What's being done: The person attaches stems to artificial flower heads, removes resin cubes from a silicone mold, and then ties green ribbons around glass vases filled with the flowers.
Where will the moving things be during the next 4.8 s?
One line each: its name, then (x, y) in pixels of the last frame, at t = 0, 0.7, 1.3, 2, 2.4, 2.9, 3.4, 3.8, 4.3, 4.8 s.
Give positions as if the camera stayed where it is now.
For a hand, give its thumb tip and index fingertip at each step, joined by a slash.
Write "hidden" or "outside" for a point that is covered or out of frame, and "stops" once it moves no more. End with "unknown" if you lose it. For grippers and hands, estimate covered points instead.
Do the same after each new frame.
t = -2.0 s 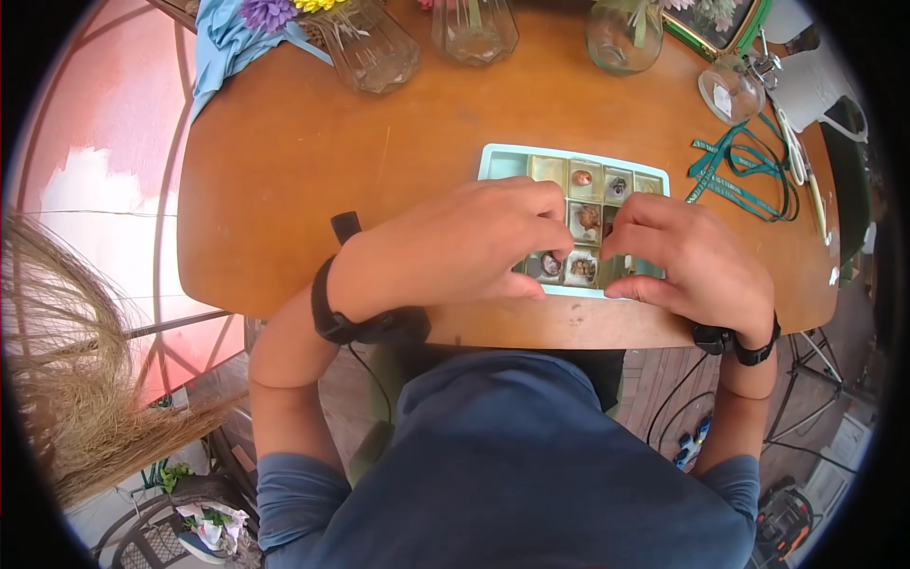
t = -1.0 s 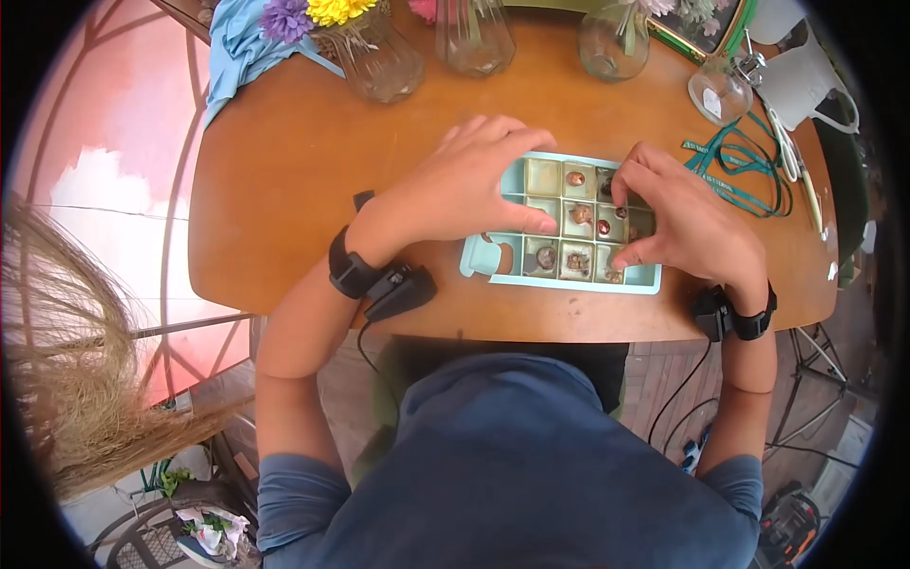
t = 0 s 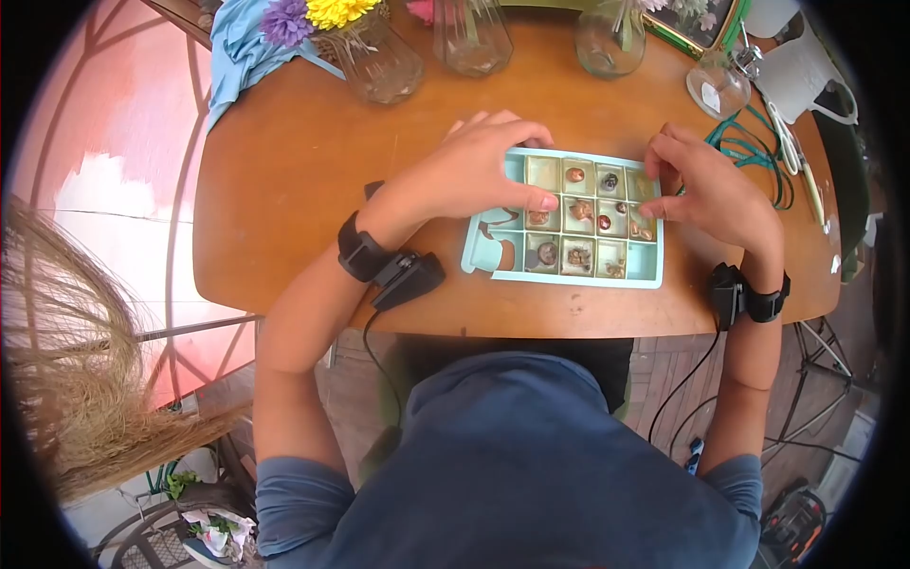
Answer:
light blue silicone cube mold: (567, 216) (566, 220) (571, 222) (585, 231) (549, 235) (266, 218) (253, 223) stops
glass vase with yellow, purple and cream flowers: (377, 58) (377, 58) (377, 58) (377, 58) (377, 58) (377, 58) (377, 58) (381, 63) (498, 154) (487, 163)
green printed ribbon: (739, 145) (739, 145) (739, 145) (739, 145) (739, 145) (739, 145) (739, 145) (739, 145) (739, 147) (654, 165)
left hand: (550, 208)/(545, 152) (552, 158)/(545, 151) (574, 165)/(554, 152) (573, 286)/(620, 192) (542, 274)/(589, 180) (305, 227)/(290, 155) (344, 127)/(294, 79) (398, 43)/(376, 44) (533, 152)/(509, 105) (451, 130)/(465, 68)
right hand: (655, 210)/(663, 175) (635, 181)/(646, 168) (636, 182)/(644, 171) (639, 192)/(643, 170) (637, 180)/(643, 170) (643, 171)/(631, 170) (625, 178)/(616, 176) (651, 192)/(644, 178) (771, 154)/(775, 149) (624, 100)/(629, 114)

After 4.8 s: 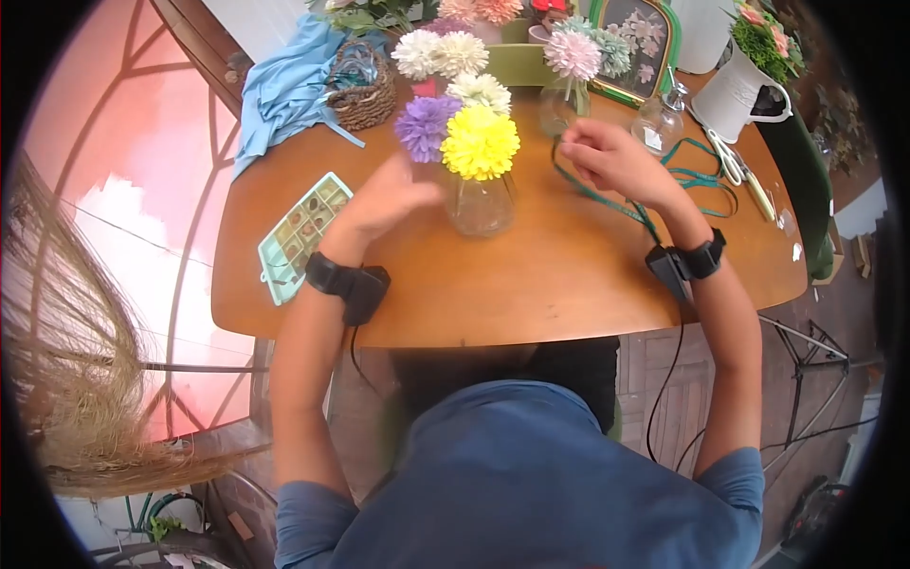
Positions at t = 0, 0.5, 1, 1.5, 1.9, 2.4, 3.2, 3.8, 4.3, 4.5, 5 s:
green printed ribbon: (597, 195) (588, 189) (520, 191) (496, 215) (499, 216) (503, 200) (493, 205) (477, 189) (471, 191) (473, 190) (490, 207)
left hand: (451, 178)/(459, 137) (439, 123)/(453, 113) (398, 203)/(413, 207) (509, 281)/(515, 269) (500, 252)/(496, 247) (475, 208)/(498, 208) (494, 235)/(500, 206) (428, 214)/(413, 228) (420, 214)/(405, 227) (430, 230)/(415, 247) (501, 271)/(492, 272)
right hand: (565, 149)/(570, 159) (511, 128)/(506, 143) (531, 224)/(532, 235) (501, 230)/(500, 225) (512, 218)/(510, 218) (499, 216)/(496, 216) (505, 209)/(503, 219) (533, 170)/(523, 173) (513, 195)/(510, 205) (510, 212)/(504, 221) (500, 221)/(499, 217)

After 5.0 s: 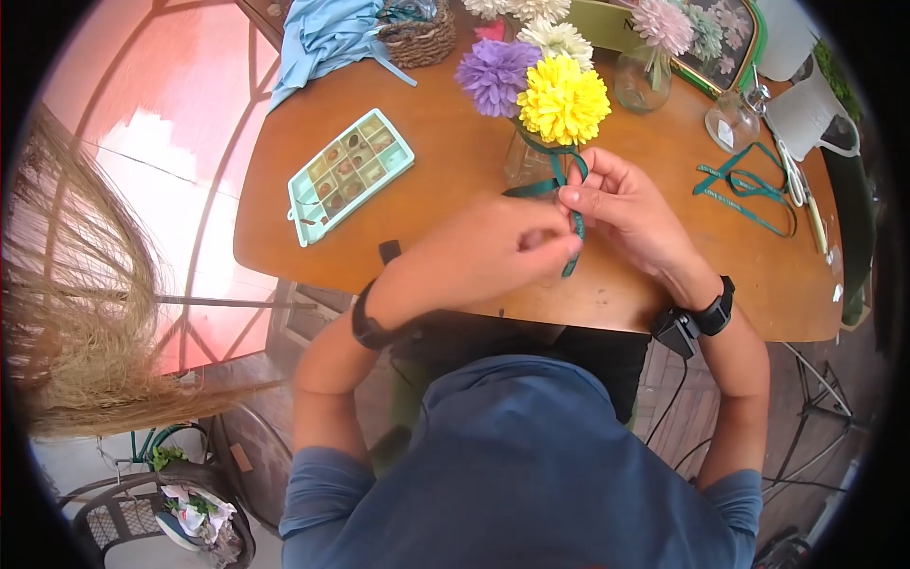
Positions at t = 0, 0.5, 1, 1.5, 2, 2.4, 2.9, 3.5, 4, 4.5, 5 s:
green printed ribbon: (559, 171) (561, 165) (561, 166) (568, 160) (571, 159) (576, 160) (575, 163) (577, 163) (577, 164) (579, 167) (556, 157)
left hand: (564, 246)/(552, 246) (552, 203)/(551, 202) (555, 185)/(560, 180) (557, 198)/(562, 169) (561, 207)/(568, 168) (560, 203)/(572, 168) (559, 210)/(573, 176) (555, 206)/(571, 173) (551, 191)/(578, 171) (562, 203)/(571, 169) (513, 171)/(508, 156)
right hand: (570, 189)/(569, 185) (579, 185)/(570, 177) (562, 190)/(559, 185) (579, 169)/(588, 182) (583, 167)/(595, 183) (588, 167)/(595, 183) (588, 169)/(595, 184) (587, 171)/(595, 185) (587, 171)/(601, 187) (584, 175)/(595, 190) (610, 164)/(590, 167)

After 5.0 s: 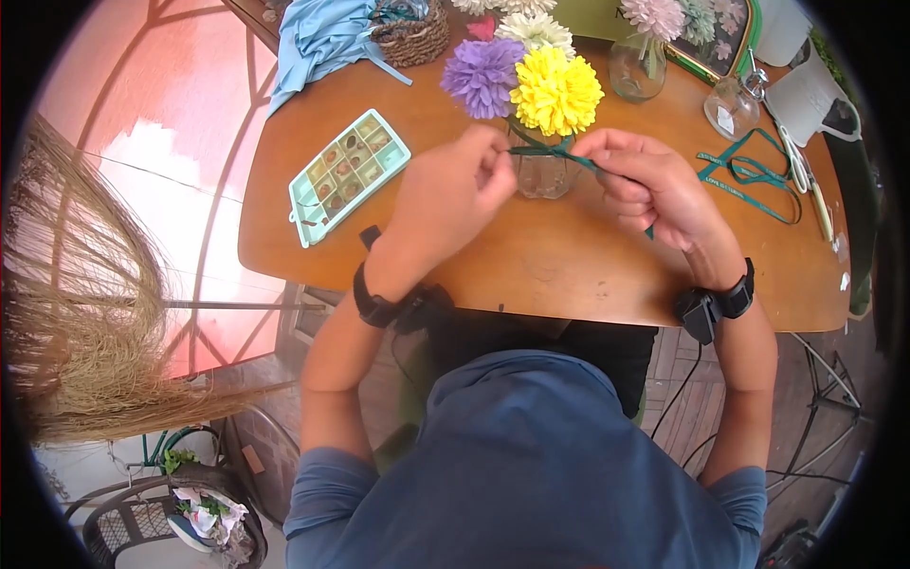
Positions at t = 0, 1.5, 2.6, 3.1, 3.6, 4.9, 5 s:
glass vase with white and mauve flowers: (513, 11) (513, 11) (569, 132) stops
green printed ribbon: (549, 149) (409, 62) stops
green printed ribbon: (744, 166) (744, 166) (746, 167) (683, 130) (634, 140) (507, 103) (505, 115)
left hand: (506, 164)/(500, 150) (528, 105)/(490, 66) (599, 128)/(583, 95) (575, 137)/(563, 101) (521, 97)/(531, 95) (453, 157)/(459, 161) (448, 182)/(454, 184)
right hand: (602, 154)/(583, 157) (681, 171)/(677, 167) (767, 160)/(770, 156) (696, 111)/(690, 107) (597, 77)/(584, 76) (656, 120)/(650, 138) (643, 136)/(639, 151)

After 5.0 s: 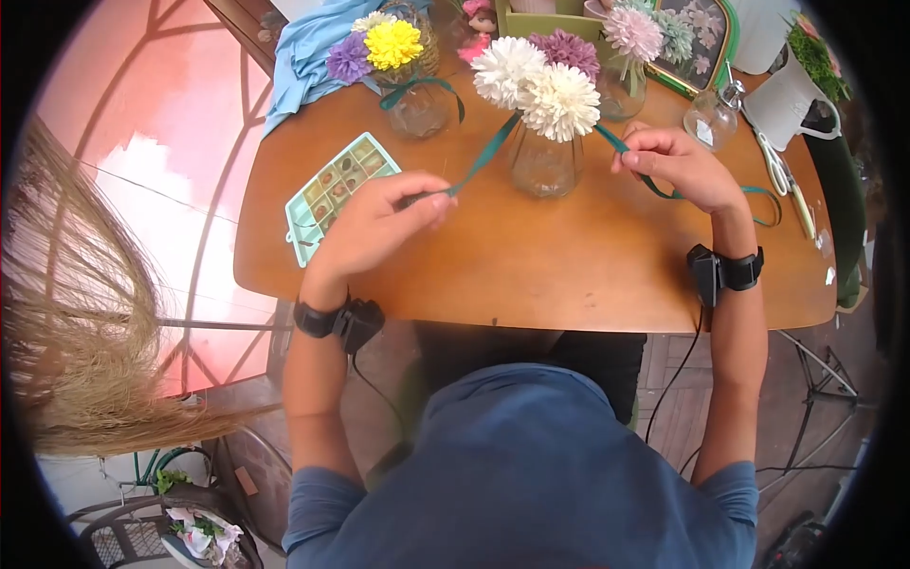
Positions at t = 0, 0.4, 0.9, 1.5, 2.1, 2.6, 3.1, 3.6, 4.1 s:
green printed ribbon: (498, 141) (580, 181) (595, 175) (595, 164) (607, 166) (600, 147) (563, 138) (555, 141) (559, 191)
left hand: (443, 203)/(449, 205) (582, 248)/(584, 235) (570, 213)/(565, 196) (565, 186)/(569, 175) (571, 200)/(580, 155) (518, 188)/(503, 198) (401, 163)/(386, 186) (404, 174)/(390, 199) (593, 285)/(574, 290)
right hand: (623, 154)/(620, 168) (585, 173)/(574, 175) (594, 183)/(587, 182) (585, 167)/(582, 169) (589, 162)/(592, 177) (614, 138)/(622, 160) (640, 116)/(624, 124) (611, 156)/(604, 162) (573, 185)/(572, 186)

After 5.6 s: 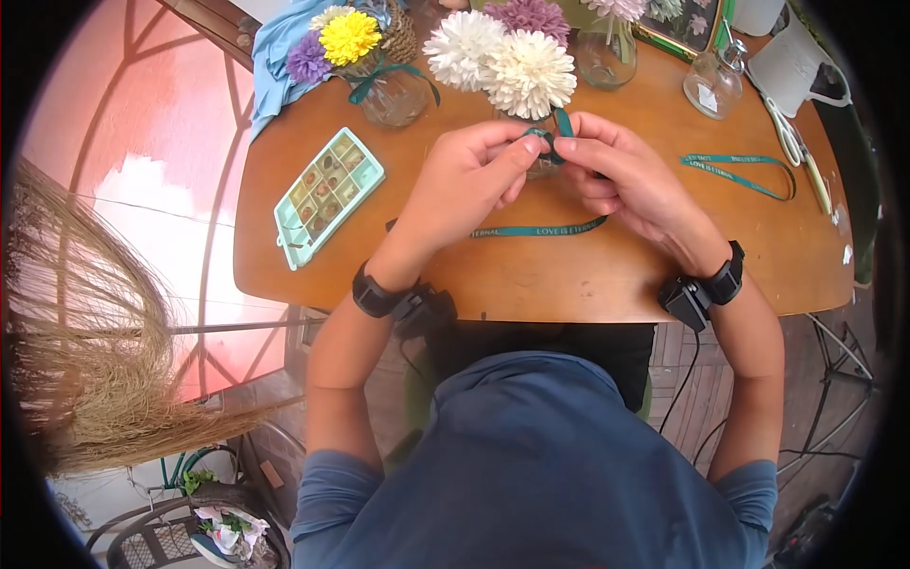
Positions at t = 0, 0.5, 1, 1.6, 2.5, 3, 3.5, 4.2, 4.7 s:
green printed ribbon: (552, 141) (553, 139) (548, 143) (554, 143) (545, 140) (541, 135) (537, 131) (536, 127) (535, 124)
left hand: (536, 141)/(545, 153) (531, 128)/(544, 142) (516, 128)/(534, 142) (514, 124)/(539, 132) (509, 134)/(536, 135) (506, 143)/(529, 142) (536, 170)/(549, 145) (499, 144)/(493, 132) (543, 151)/(504, 105)
right hand: (564, 145)/(571, 151) (562, 148)/(560, 148) (559, 143)/(561, 149) (554, 158)/(556, 148) (549, 159)/(546, 156) (552, 150)/(552, 155) (559, 138)/(565, 149) (583, 124)/(572, 117) (577, 123)/(568, 119)

